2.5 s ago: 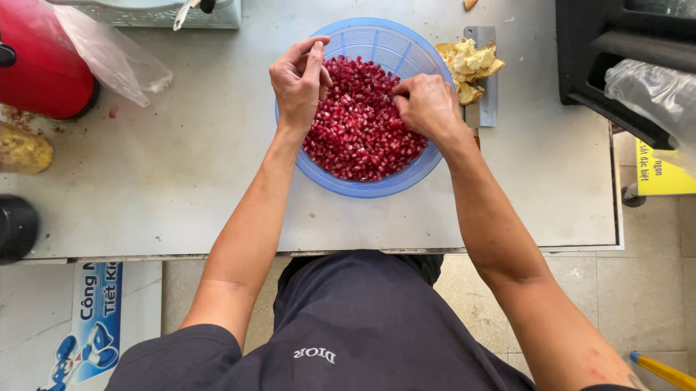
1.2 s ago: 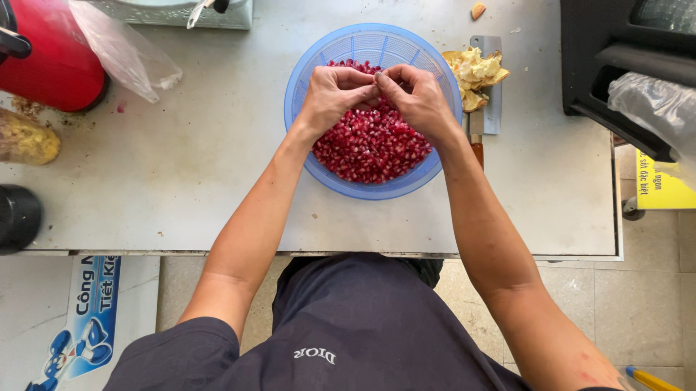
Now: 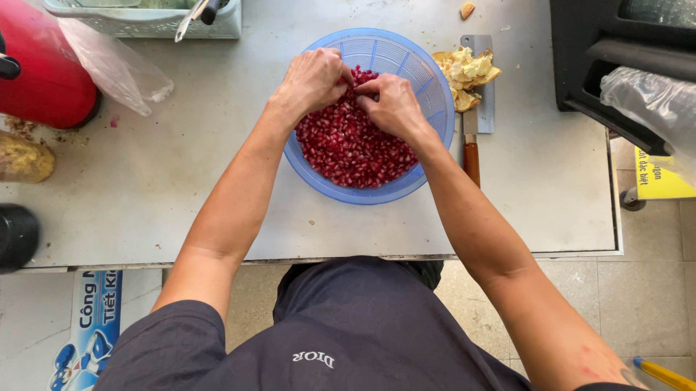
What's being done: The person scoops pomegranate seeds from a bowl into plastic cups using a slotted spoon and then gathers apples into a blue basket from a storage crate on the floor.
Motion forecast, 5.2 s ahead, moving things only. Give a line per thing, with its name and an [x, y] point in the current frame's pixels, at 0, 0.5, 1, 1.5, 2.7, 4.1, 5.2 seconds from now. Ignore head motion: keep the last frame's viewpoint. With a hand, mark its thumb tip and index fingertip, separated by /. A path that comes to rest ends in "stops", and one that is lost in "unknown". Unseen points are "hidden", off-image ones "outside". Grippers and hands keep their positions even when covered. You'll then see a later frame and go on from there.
clear plastic cup of pomegranate seeds: hidden hidden hidden outside outside [195, 61] [296, 96]
clear plastic cup lid: hidden hidden hidden outside outside hidden [226, 72]
metal slotted spoon: [191, 17] [191, 17] [191, 17] [191, 17] [191, 17] outside [423, 114]
left hand: [343, 84]/[350, 82] [341, 85]/[349, 81] [352, 89]/[355, 80] [367, 12]/outside outside [252, 71]/[176, 19] [334, 100]/[283, 33]
right hand: [361, 99]/[358, 89] [361, 93]/[361, 94] [374, 83]/[373, 81] [464, 43]/[469, 36] outside outside [468, 94]/[446, 99]

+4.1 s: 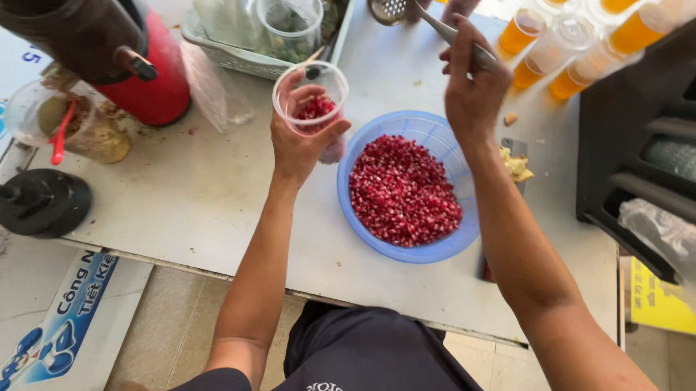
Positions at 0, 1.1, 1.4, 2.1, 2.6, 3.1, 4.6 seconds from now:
clear plastic cup of pomegranate seeds: [315, 111] [382, 156] [405, 154] [398, 135] [370, 137] [396, 140] [385, 144]
metal slotted spoon: [433, 24] [472, 193] [519, 174] [489, 166] [446, 187] [522, 166] [491, 175]
left hand: [349, 127]/[301, 74] [409, 166]/[379, 105] [423, 173]/[402, 114] [425, 157]/[387, 92] [397, 151]/[359, 93] [414, 164]/[392, 100] [415, 153]/[382, 99]
right hand: [458, 38]/[457, 20] [513, 188]/[492, 187] [584, 173]/[555, 171] [498, 198]/[502, 181] [470, 192]/[457, 186] [590, 165]/[563, 161] [540, 175]/[518, 170]

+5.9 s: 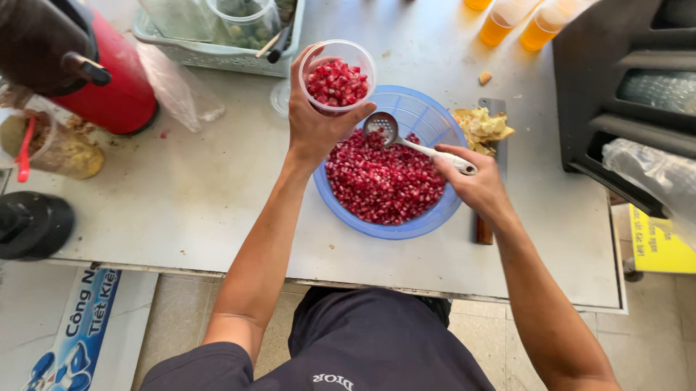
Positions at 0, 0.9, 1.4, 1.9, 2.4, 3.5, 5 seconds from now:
clear plastic cup of pomegranate seeds: [336, 83] [264, 131] [278, 109] [326, 74] [334, 63] [332, 63] [360, 125]
clear plastic cup lid: [281, 98] hidden hidden [362, 42] [328, 43] [314, 34] [448, 87]
left hand: [375, 107]/[320, 46] [300, 148]/[239, 116] [311, 119]/[259, 92] [349, 94]/[312, 50] [361, 82]/[324, 44] [353, 88]/[329, 54] [358, 155]/[359, 92]
right hand: [439, 160]/[437, 149] [288, 122]/[277, 81] [302, 72]/[303, 50] [389, 41]/[387, 25] [365, 40]/[348, 25] [325, 91]/[325, 21] [437, 83]/[419, 67]

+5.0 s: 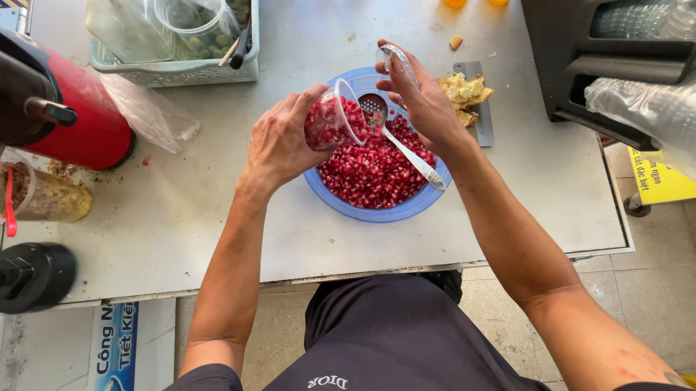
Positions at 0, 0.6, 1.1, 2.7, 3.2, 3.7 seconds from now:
clear plastic cup of pomegranate seeds: [332, 119] [326, 108] [296, 77] outside outside outside
clear plastic cup lid: [399, 67] [396, 70] [295, 53] outside hidden hidden
left hand: [337, 149]/[324, 87] [336, 143]/[311, 75] [334, 111]/[282, 56] [324, 58]/[272, 13] [318, 54]/[288, 19] [320, 53]/[303, 21]
right hand: [398, 62]/[380, 48] [395, 65]/[377, 50] [280, 99]/[272, 10] outside outside outside

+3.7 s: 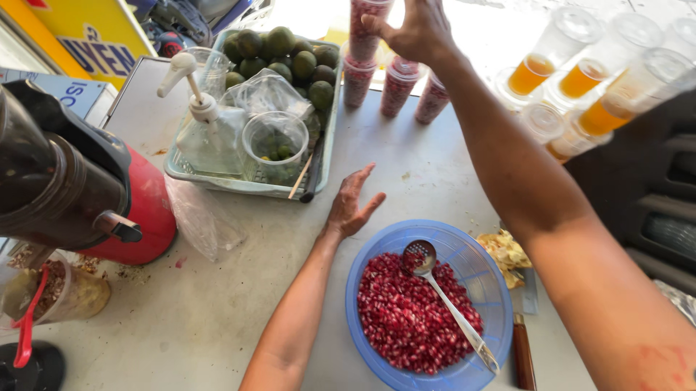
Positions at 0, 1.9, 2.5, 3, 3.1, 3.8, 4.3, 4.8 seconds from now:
metal slotted spoon: [448, 302] [448, 302] [448, 302] [469, 291] [476, 300] [507, 292] [496, 291] [445, 295]
clear plastic cup: hidden hidden [361, 284] [356, 308] [360, 317] [398, 298] [387, 284] [362, 301]
left hand: [384, 196]/[372, 164] outside [386, 279]/[352, 226] [385, 297]/[363, 268] [386, 304]/[369, 279] [421, 329]/[397, 267] [419, 298]/[383, 234] [389, 322]/[360, 258]
right hand: [367, 22]/outside outside [474, 335]/[482, 294] [497, 335]/[492, 316] [502, 342]/[499, 326] [569, 313]/[545, 305] [521, 350]/[524, 334] [484, 316]/[469, 306]

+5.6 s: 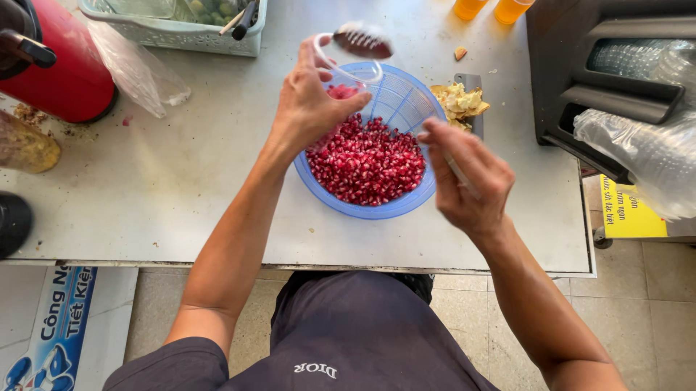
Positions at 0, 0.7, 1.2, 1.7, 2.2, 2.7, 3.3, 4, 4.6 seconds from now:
metal slotted spoon: [408, 98] [396, 149] [423, 128] [403, 110] [392, 125] [397, 140] [446, 91] [401, 127] [466, 100]
clear plastic cup: [338, 89] [285, 132] [310, 127] [344, 90] [275, 101] [284, 101] [346, 102] [322, 78] [335, 83]
left hand: [366, 100]/[322, 40] [312, 131]/[281, 85] [328, 149]/[312, 93] [370, 106]/[336, 40] [303, 115]/[262, 51] [311, 118]/[274, 50] [371, 121]/[346, 58] [351, 110]/[307, 35] [360, 109]/[324, 40]
right hand: [436, 139]/[434, 116] [417, 144]/[408, 142] [467, 112]/[447, 116] [435, 144]/[434, 124] [397, 142]/[396, 128] [424, 125]/[408, 128] [486, 100]/[473, 86] [411, 146]/[410, 131] [522, 93]/[501, 91]

